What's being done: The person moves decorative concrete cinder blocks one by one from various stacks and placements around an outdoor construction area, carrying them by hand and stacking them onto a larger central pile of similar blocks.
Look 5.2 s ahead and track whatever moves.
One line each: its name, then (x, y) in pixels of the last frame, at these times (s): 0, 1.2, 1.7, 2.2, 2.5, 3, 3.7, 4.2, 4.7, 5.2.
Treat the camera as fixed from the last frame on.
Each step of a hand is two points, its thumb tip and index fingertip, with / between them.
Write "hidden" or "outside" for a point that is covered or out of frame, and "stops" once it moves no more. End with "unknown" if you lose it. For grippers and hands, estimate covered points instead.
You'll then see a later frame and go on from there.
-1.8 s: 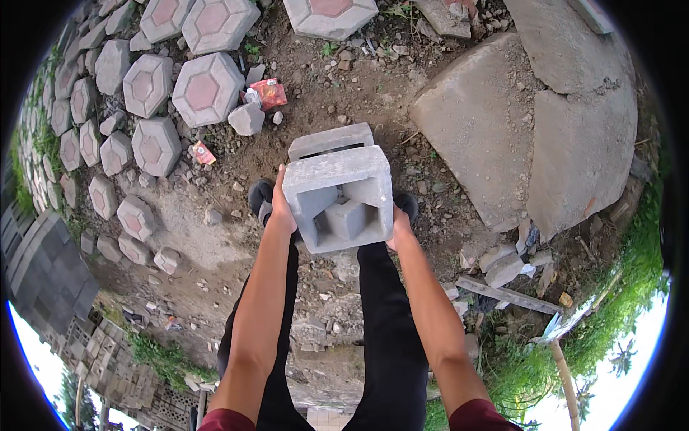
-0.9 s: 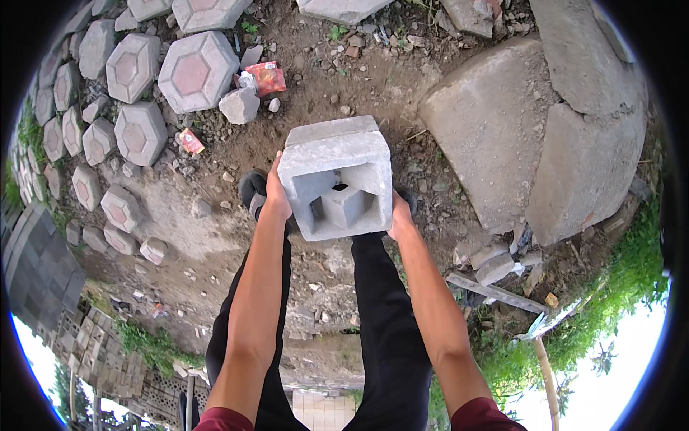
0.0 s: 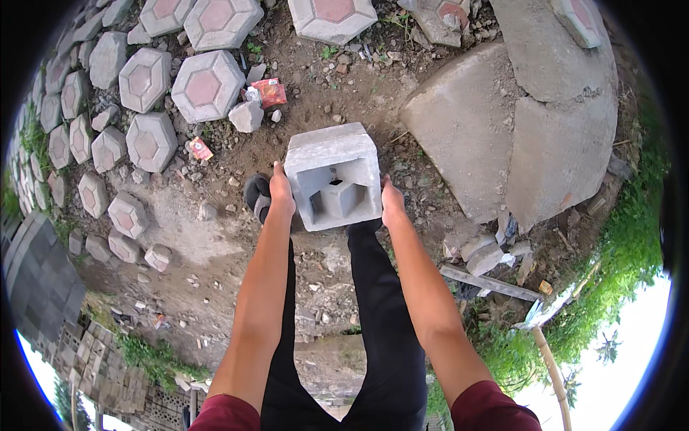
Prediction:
left hand: (279, 161)/(295, 161) outside outside outside outside (178, 430)/(174, 425) (129, 405)/(127, 401) (97, 381)/(95, 377) (81, 359)/(80, 355) (80, 324)/(82, 319)
right hand: (385, 175)/(373, 180) outside outside outside (173, 430)/(178, 425) (132, 411)/(136, 407) (101, 394)/(104, 391) (74, 367)/(77, 365) (63, 339)/(68, 337) (64, 309)/(70, 307)

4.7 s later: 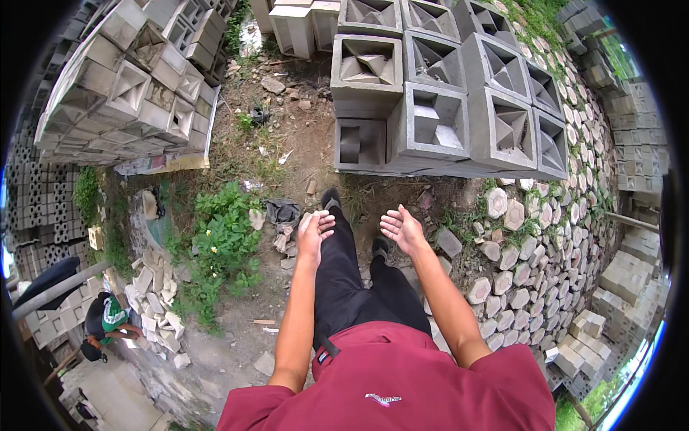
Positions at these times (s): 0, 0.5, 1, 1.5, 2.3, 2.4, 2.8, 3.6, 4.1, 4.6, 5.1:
gray concrete block with checkered recess: (361, 143) (361, 143) (358, 152) (358, 153) (352, 183) (356, 188) (401, 193) (477, 371) (463, 411) (459, 422) outside
left hand: (315, 212)/(327, 212) (310, 155)/(316, 164) (326, 137)/(339, 145) (331, 132)/(343, 140) (310, 174)/(327, 175) (309, 176)/(327, 176) (344, 145)/(374, 149) (500, 328)/(503, 334) (504, 386)/(495, 393) (495, 400)/(485, 405) (469, 427)/outside
right hand: (403, 205)/(389, 212) (395, 180)/(383, 186) (393, 167)/(384, 164) (393, 168)/(385, 163) (395, 211)/(390, 203) (402, 222)/(398, 211) (455, 243)/(443, 231) (456, 395)/(458, 390) (420, 422)/(426, 422) outside/(420, 430) outside

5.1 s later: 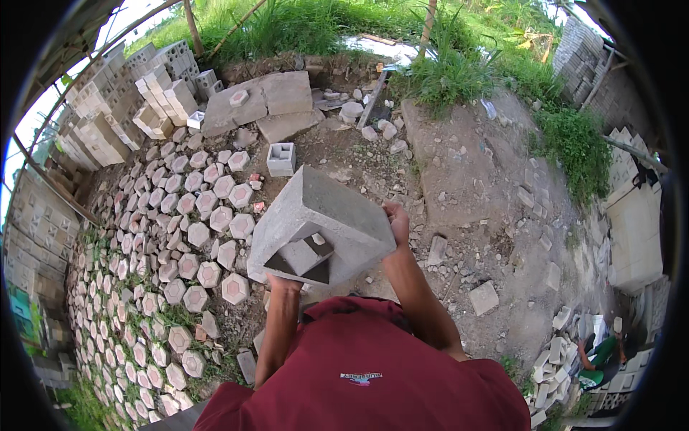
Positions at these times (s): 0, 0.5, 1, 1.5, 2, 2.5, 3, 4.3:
gray concrete block with checkered recess: (318, 228) (338, 175) (317, 114) (310, 105) (304, 96) (301, 110) (293, 122) (288, 150)
left hand: (263, 244)/(283, 229) (291, 191)/(309, 180) (282, 131)/(295, 123) (279, 112)/(287, 106) (280, 103)/(285, 99) (280, 125)/(282, 122) (275, 134)/(277, 132) (273, 164)/(280, 164)
right hand: (388, 203)/(380, 210) (391, 148)/(385, 153) (357, 90)/(349, 94) (336, 87)/(333, 94) (317, 82)/(316, 89) (300, 95)/(302, 106) (291, 113)/(294, 121) (286, 141)/(290, 149)

